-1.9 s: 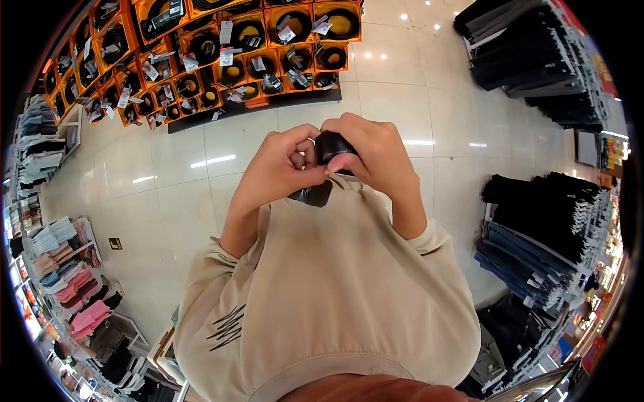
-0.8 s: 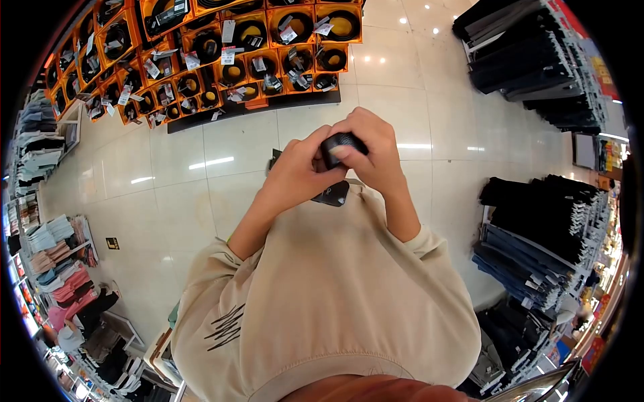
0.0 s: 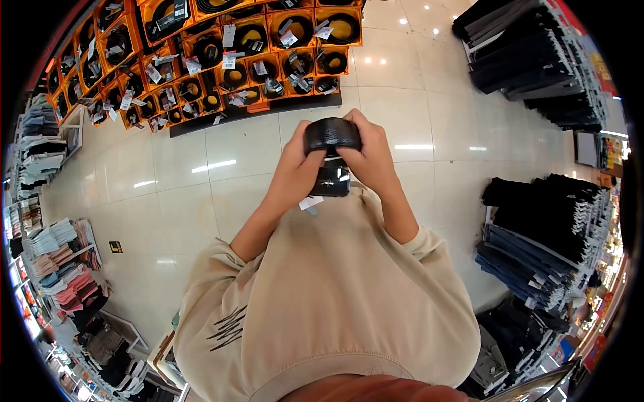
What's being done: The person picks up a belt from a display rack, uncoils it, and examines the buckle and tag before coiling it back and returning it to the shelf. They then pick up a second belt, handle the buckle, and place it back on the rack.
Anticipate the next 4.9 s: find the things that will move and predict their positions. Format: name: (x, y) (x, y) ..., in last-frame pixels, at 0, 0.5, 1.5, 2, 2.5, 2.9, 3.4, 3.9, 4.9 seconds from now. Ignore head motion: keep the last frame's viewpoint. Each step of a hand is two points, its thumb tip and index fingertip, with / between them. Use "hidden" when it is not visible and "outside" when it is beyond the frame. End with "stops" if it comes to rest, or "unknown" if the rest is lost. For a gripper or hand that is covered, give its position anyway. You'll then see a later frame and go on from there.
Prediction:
black leather belt with glossy buckle: (332, 139) (342, 141) (356, 143) (351, 146) (344, 146) (340, 151) (346, 148) (346, 142) (350, 143)
left hand: (322, 147)/(320, 138) (340, 155)/(327, 145) (345, 165)/(338, 148) (338, 162)/(338, 142) (333, 162)/(327, 144) (331, 163)/(325, 149) (332, 163)/(329, 147) (330, 160)/(326, 133) (332, 162)/(329, 141)
right hand: (335, 144)/(346, 129) (341, 143)/(341, 127) (357, 130)/(358, 126) (351, 133)/(358, 130) (347, 140)/(349, 135) (360, 142)/(354, 136) (356, 132)/(360, 131) (359, 137)/(359, 129) (364, 132)/(364, 127)

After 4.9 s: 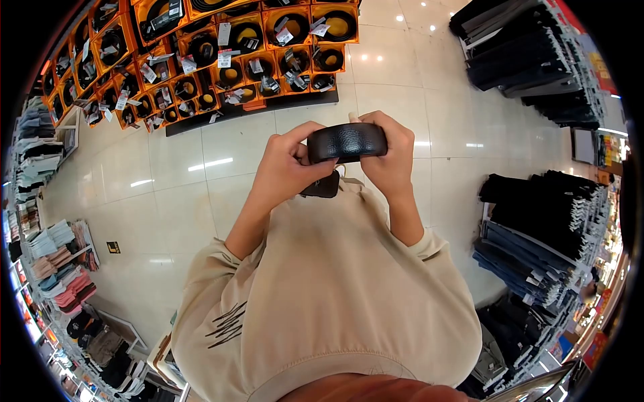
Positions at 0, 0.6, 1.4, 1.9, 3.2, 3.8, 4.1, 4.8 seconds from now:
black leather belt with glossy buckle: (347, 143) (351, 133) (338, 132) (364, 122) (349, 129) (332, 141) (325, 145) (319, 150)
left hand: (329, 161)/(326, 141) (339, 148)/(331, 121) (322, 148)/(318, 123) (268, 118)/(294, 101) (242, 121)/(259, 128) (327, 139)/(299, 103) (328, 156)/(296, 96) (299, 159)/(295, 132)
right hand: (361, 131)/(361, 127) (355, 132)/(358, 118) (348, 133)/(350, 126) (358, 135)/(360, 112) (345, 129)/(352, 139) (326, 150)/(327, 134) (346, 160)/(333, 113) (343, 138)/(321, 117)

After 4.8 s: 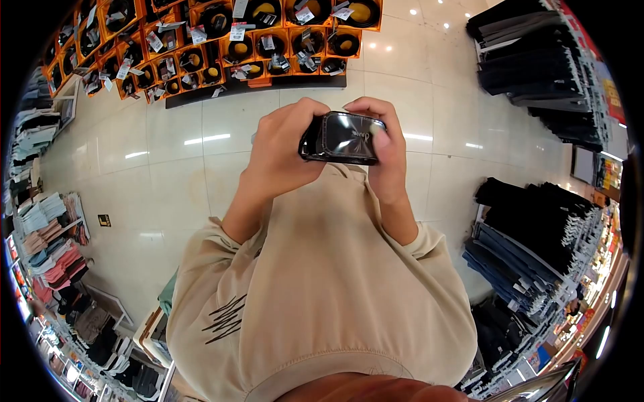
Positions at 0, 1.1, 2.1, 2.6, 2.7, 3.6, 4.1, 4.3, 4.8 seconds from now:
black leather belt with glossy buckle: (342, 138) (332, 73) outside outside stops
left hand: (323, 146)/(326, 117) (327, 61)/(295, 28) outside outside outside (177, 125)/(190, 115) (128, 145)/(134, 135) (99, 142)/(103, 132) (88, 120)/(91, 112)
right hand: (381, 131)/(355, 104) (338, 73)/(360, 50) outside outside outside (180, 145)/(198, 140) (128, 159)/(139, 156) (102, 151)/(112, 148) (104, 131)/(112, 127)

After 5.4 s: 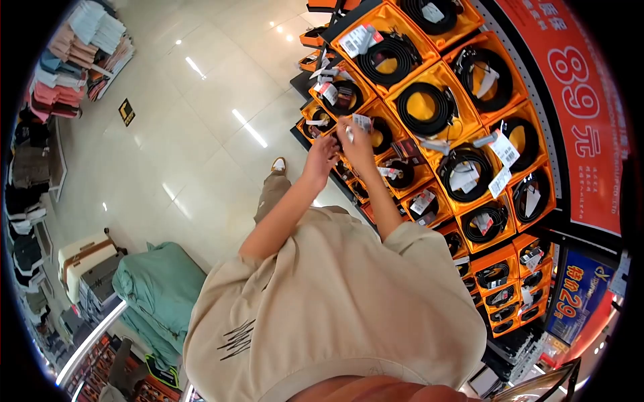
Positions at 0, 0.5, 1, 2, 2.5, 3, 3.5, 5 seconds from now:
black belt with red-and-white price tag: (340, 95) (336, 91) (335, 90) (324, 135) (317, 273) (285, 331) (211, 305) (182, 292)
left hand: (324, 138)/(334, 138) (332, 104)/(320, 99) (333, 107)/(319, 97) (316, 137)/(305, 111) (289, 285)/(297, 250) (272, 351)/(290, 330) (181, 300)/(184, 286) (142, 299)/(145, 281)
right hand: (341, 127)/(342, 120) (341, 93)/(361, 83) (350, 96)/(358, 91) (324, 147)/(343, 143) (316, 274)/(333, 273) (295, 324)/(299, 317) (230, 303)/(241, 292) (238, 286)/(238, 281)

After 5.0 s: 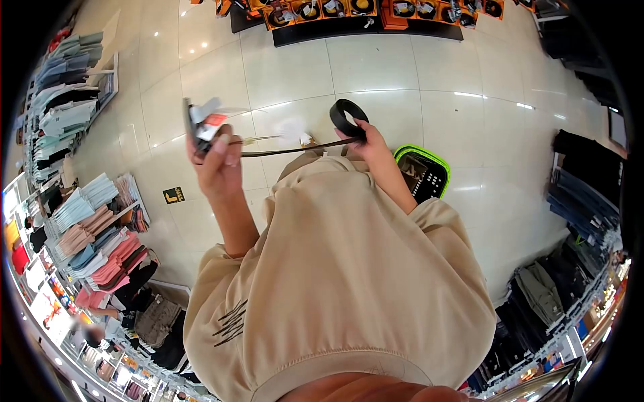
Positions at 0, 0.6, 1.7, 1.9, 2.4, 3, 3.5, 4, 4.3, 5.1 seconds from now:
black belt with red-and-white price tag: (297, 150) (293, 156) (312, 112) (313, 110) (307, 105) (313, 133) (316, 137) (286, 154) (275, 150) (379, 47)
left hand: (223, 143)/(205, 108) (172, 185)/(154, 164) (301, 129)/(289, 113) (289, 133)/(275, 105) (176, 148)/(170, 134) (168, 152)/(174, 160) (275, 131)/(272, 118) (271, 145)/(267, 126) (259, 138)/(258, 125) (362, 46)/(353, 42)
right hand: (355, 119)/(351, 118) (373, 120)/(369, 122) (349, 51)/(338, 81) (350, 52)/(338, 80) (455, 78)/(449, 80) (455, 79)/(440, 100) (400, 82)/(379, 114) (337, 106)/(314, 138) (335, 115)/(306, 137) (440, 34)/(410, 40)

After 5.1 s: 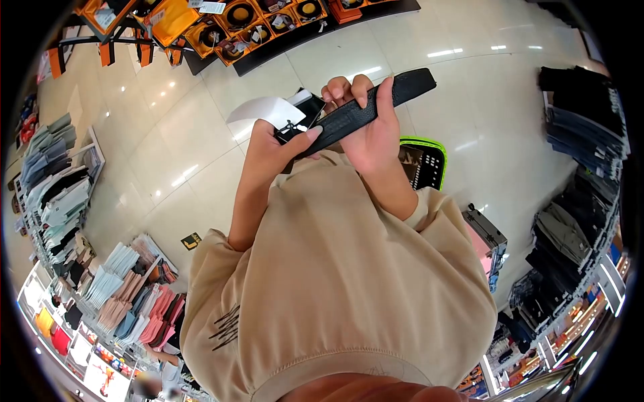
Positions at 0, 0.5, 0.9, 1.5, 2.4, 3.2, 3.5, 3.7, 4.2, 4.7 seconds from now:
black belt with red-and-white price tag: (335, 124) (380, 61) (403, 48) (391, 60) (331, 64) (232, 146) (224, 154) (233, 149) (298, 113) (336, 66)
left hand: (317, 131)/(307, 120) (348, 53)/(337, 47) (377, 37)/(362, 28) (365, 54)/(357, 47) (297, 90)/(303, 98) (227, 155)/(236, 153) (219, 161)/(227, 140) (229, 152)/(234, 142) (299, 98)/(292, 98) (340, 46)/(325, 49)
right hand: (396, 79)/(365, 105) (445, 41)/(414, 43) (471, 39)/(444, 45) (481, 46)/(444, 51) (361, 23)/(373, 44) (220, 117)/(244, 121) (214, 121)/(235, 123) (225, 116)/(231, 119) (307, 65)/(297, 52) (342, 22)/(335, 13)

